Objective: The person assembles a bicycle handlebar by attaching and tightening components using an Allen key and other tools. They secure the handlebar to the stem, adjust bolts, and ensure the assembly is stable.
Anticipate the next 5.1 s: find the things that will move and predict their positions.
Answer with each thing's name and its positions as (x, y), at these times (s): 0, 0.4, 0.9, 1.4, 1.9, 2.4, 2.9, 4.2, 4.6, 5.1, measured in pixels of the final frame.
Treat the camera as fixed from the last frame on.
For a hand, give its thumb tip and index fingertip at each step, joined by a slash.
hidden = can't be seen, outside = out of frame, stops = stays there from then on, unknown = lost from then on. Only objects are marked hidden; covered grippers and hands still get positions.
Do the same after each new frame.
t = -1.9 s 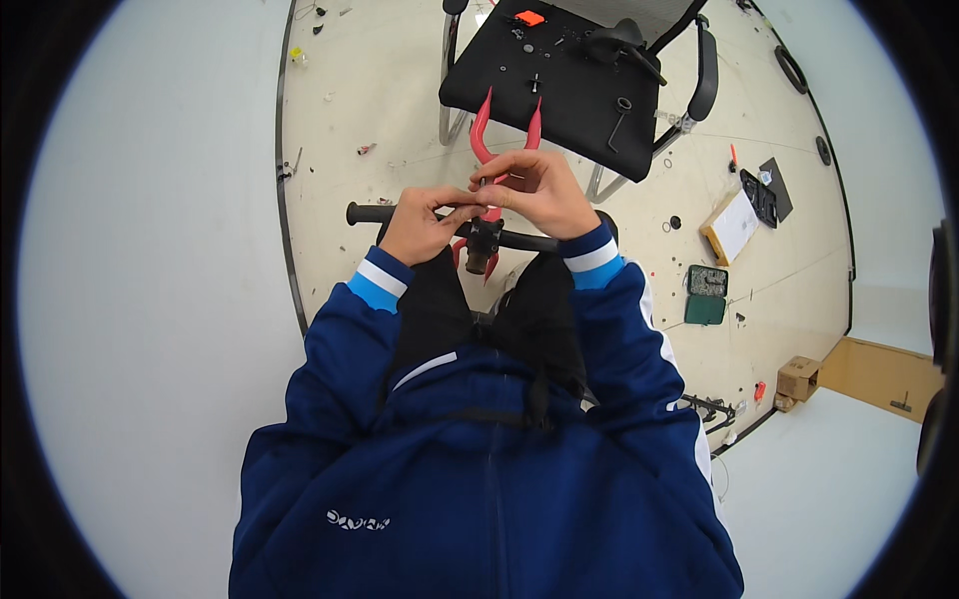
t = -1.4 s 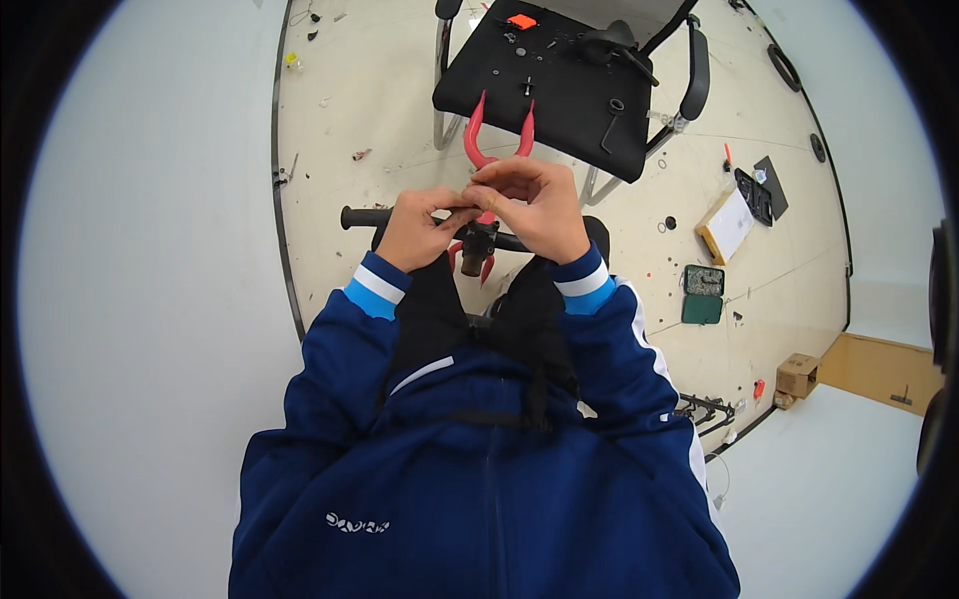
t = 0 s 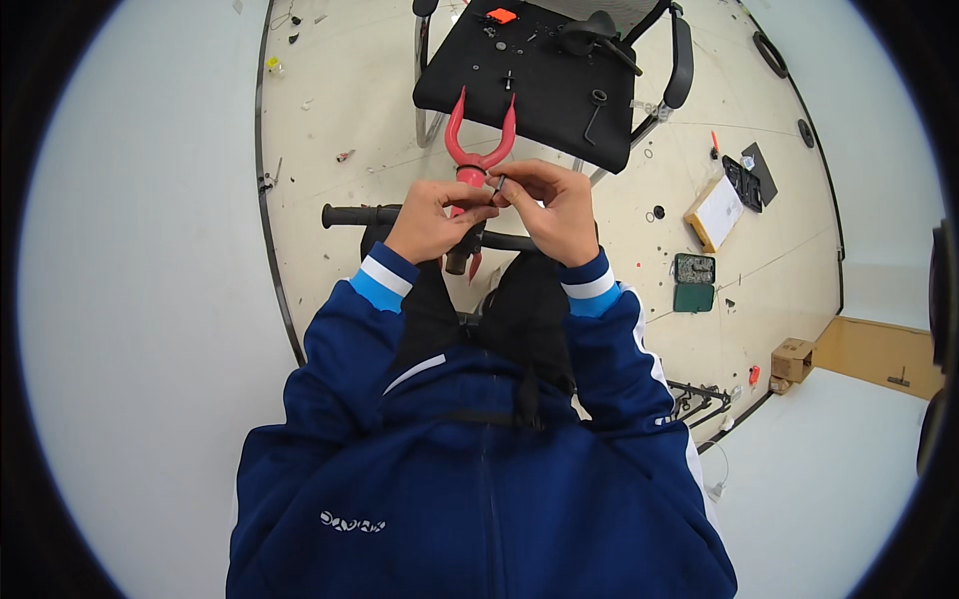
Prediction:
small dark Allen key: (499, 189) (495, 183) (514, 210) (504, 204) (495, 198) (490, 205) (498, 196) (509, 198) (503, 199) (498, 197)
right hand: (504, 185)/(493, 174) (500, 197)/(500, 188) (498, 209)/(489, 198) (491, 206)/(488, 190) (481, 210)/(490, 195) (487, 205)/(487, 192) (497, 202)/(495, 188) (495, 203)/(489, 193) (496, 205)/(491, 189) (496, 193)/(506, 202)

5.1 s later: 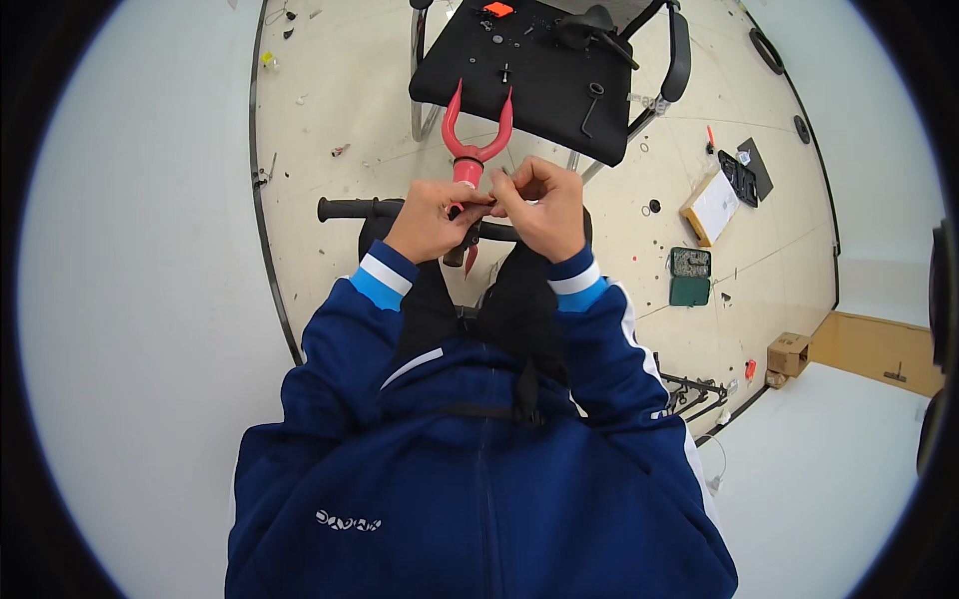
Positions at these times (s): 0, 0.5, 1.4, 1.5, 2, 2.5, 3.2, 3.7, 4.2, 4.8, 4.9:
red bicycle frame and fork with black handlebar: (463, 196) (463, 195) (462, 195) (464, 195) (463, 195) (466, 189) (466, 187) (466, 189) (465, 192) (476, 181) (477, 181)
black spacer ring: (595, 88) (595, 88) (595, 88) (595, 88) (595, 88) (595, 88) (595, 88) (595, 88) (590, 94) (594, 141) (606, 169)
left hand: (486, 209)/(491, 196) (482, 207)/(485, 195) (480, 203)/(482, 195) (480, 203)/(481, 194) (482, 205)/(483, 194) (479, 210)/(481, 199) (472, 215)/(476, 210) (470, 220)/(476, 209) (468, 237)/(473, 221) (469, 232)/(484, 213) (470, 226)/(483, 210)
right hand: (494, 182)/(503, 191) (491, 194)/(485, 184) (495, 182)/(512, 182) (493, 181)/(514, 188) (499, 191)/(508, 188) (512, 191)/(480, 192) (496, 218)/(474, 218) (494, 199)/(474, 207) (585, 104)/(596, 88) (585, 156)/(593, 139) (593, 182)/(601, 168)

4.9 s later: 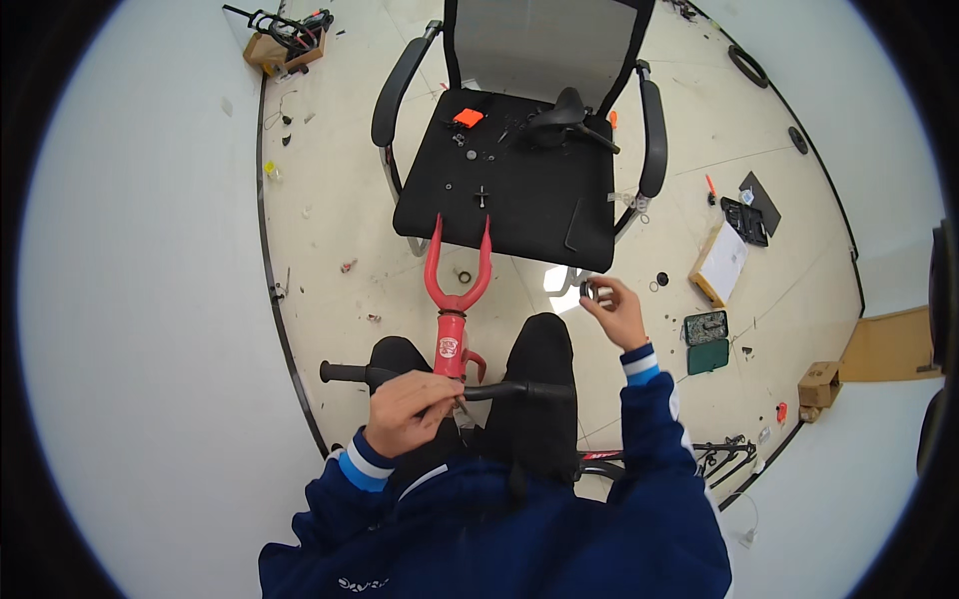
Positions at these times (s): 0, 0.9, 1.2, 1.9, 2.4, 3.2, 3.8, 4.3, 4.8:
small dark Allen key: hidden (477, 370) (472, 374) (459, 383) (548, 240) (543, 196) stops
black spacer ring: (589, 289) (490, 407) (501, 412) (483, 411) (582, 231) (603, 351) (546, 424) (438, 414) (440, 404)
left hand: (448, 394)/(455, 385) (464, 378)/(466, 366) (468, 373)/(467, 363) (464, 376)/(462, 364) (461, 379)/(459, 371) (434, 404)/(428, 368) (431, 392)/(419, 364) (433, 410)/(431, 398) (435, 404)/(432, 394)
right hand: (580, 299)/(587, 281) (511, 380)/(485, 363) (475, 390)/(475, 369) (462, 383)/(464, 370) (563, 219)/(560, 220) (609, 327)/(587, 327) (528, 415)/(540, 392) (443, 414)/(436, 393) (459, 407)/(440, 395)

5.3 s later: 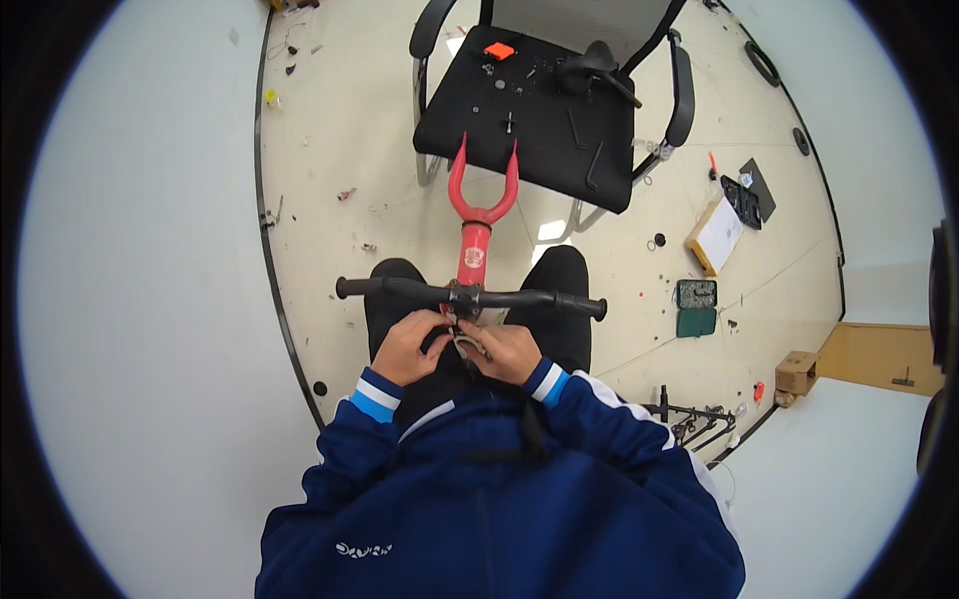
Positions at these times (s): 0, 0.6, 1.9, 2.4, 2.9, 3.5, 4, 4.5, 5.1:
black top cap with silver bolt: (509, 123) (509, 123) (509, 125) (518, 277) (472, 356) (471, 349) (462, 343) stops
left hand: (448, 336)/(447, 320) (447, 325)/(448, 313) (410, 338)/(415, 339) (436, 323)/(436, 297) (465, 359)/(467, 349) (459, 351)/(461, 344) (450, 349)/(454, 340) stops
right hand: (471, 343)/(458, 320) (479, 333)/(478, 314) (512, 132)/(524, 125) (516, 284)/(514, 271) (472, 363)/(470, 360) (469, 356)/(473, 352) (463, 353)/(473, 348) stops

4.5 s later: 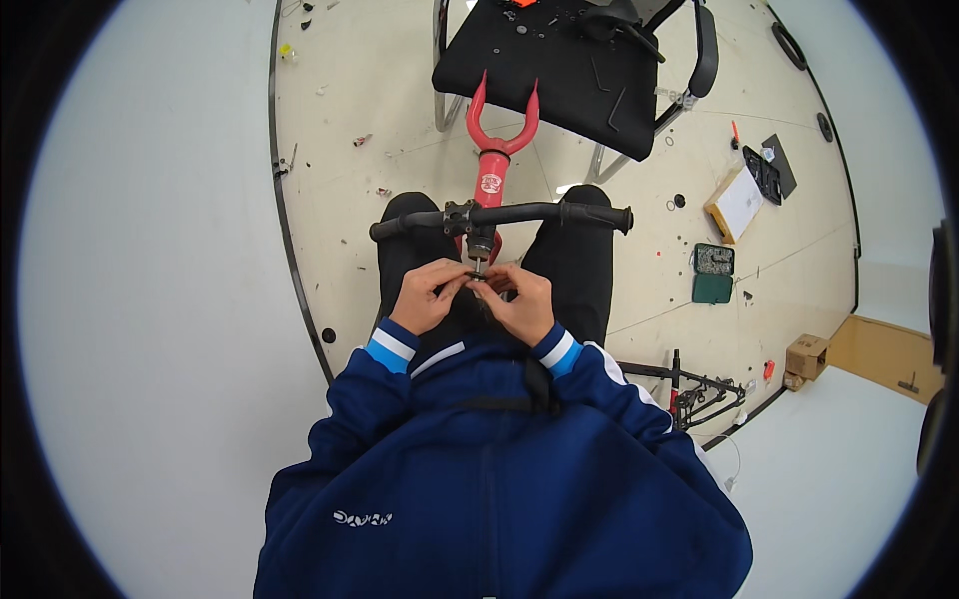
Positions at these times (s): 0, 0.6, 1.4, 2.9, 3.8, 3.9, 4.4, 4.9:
long steel Allen key: (614, 111) (614, 111) (614, 111) (604, 288) (530, 286) (521, 285) (506, 291) (508, 292)
black top cap with silver bolt: (478, 273) (479, 273) (479, 269) (485, 242) stops
left hand: (464, 279)/(468, 270) (466, 277)/(469, 267) (476, 281)/(476, 263) (488, 252)/(486, 244) (485, 241)/(482, 233) (482, 239)/(480, 232) (480, 241)/(479, 232) (477, 233)/(477, 225)
right hand: (474, 285)/(487, 275) (475, 283)/(488, 275) (485, 283)/(485, 282) (591, 294)/(600, 259) (530, 261)/(514, 266) (522, 267)/(506, 273) (510, 272)/(493, 279) (510, 272)/(493, 280)

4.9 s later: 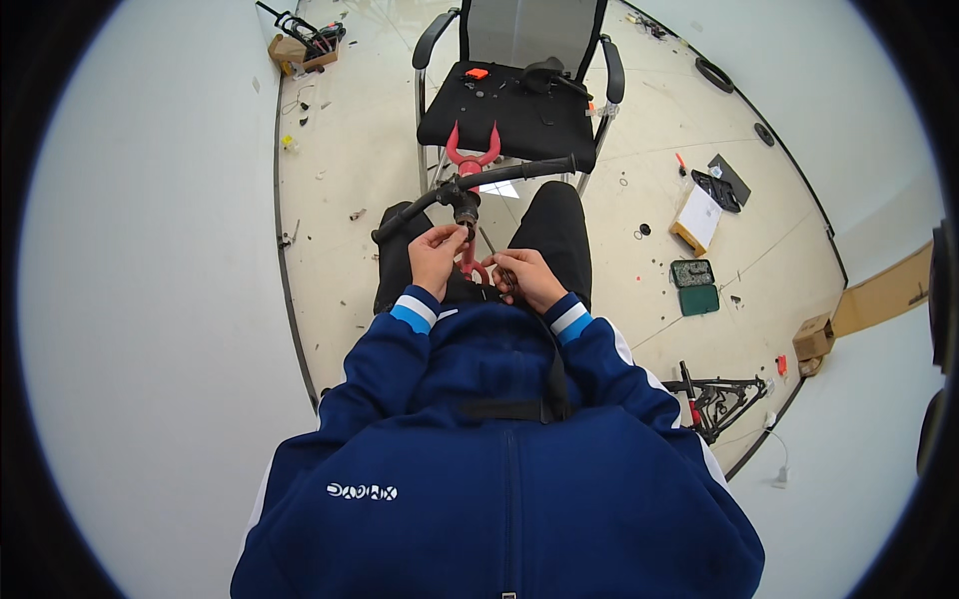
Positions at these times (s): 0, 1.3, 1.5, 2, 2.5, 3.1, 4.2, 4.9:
long steel Allen key: (494, 256) (473, 267) (465, 274) (466, 275) (472, 277) (463, 273) stops
left hand: (463, 230)/(462, 227) (465, 230)/(465, 228) (464, 232)/(464, 230) (464, 244)/(473, 254) stops
right hand: (495, 255)/(481, 267) (475, 259)/(465, 272) (466, 259)/(456, 271) (469, 256)/(451, 266) (458, 261)/(457, 271) (464, 249)/(452, 262) stops

